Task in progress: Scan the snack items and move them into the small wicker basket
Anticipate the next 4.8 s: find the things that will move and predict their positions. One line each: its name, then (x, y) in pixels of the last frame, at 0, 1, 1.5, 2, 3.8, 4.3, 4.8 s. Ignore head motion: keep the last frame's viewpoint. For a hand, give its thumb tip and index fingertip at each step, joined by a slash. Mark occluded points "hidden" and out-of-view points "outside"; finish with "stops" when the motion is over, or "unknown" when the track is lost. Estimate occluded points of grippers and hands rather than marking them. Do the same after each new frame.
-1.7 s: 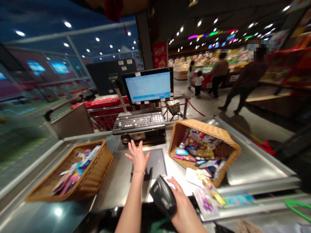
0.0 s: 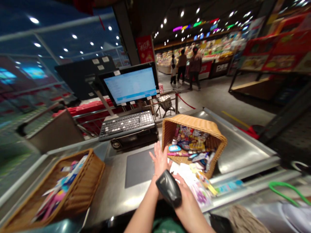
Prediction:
pink rectangular snack packet: (183, 173) (183, 173) (184, 173) (183, 173) (153, 150) (147, 150) (140, 150)
right hand: (170, 193)/(164, 180) (174, 190)/(168, 175) (171, 192)/(165, 176) (168, 192)/(163, 179) unknown

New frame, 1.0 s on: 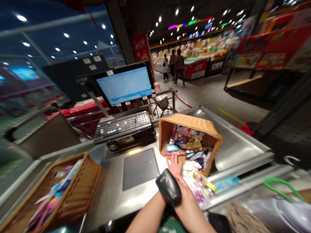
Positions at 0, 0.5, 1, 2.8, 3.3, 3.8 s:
pink rectangular snack packet: (185, 175) (181, 174) (181, 173) (149, 153) (142, 152) (134, 153)
right hand: (171, 191)/(165, 176) (169, 193)/(163, 177) (165, 193)/(161, 180) unknown

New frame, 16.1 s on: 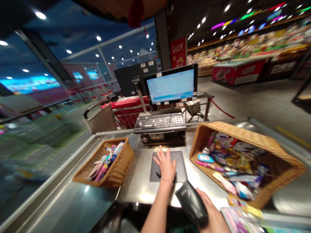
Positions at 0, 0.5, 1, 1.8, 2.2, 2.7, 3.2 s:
black handheld barcode scanner: hidden hidden (195, 202) (201, 199) stops
left hand: (172, 160)/(169, 150) (179, 162)/(177, 151) (185, 164)/(183, 153) (201, 171)/(201, 157) (212, 174)/(213, 162) (220, 174)/(219, 174) (217, 175)/(219, 174)

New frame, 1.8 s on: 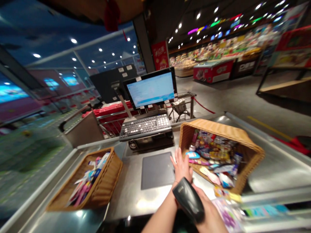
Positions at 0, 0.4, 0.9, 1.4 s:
left hand: (189, 169)/(188, 155) (199, 170)/(199, 158) (206, 168)/(206, 168) (204, 170)/(205, 169)

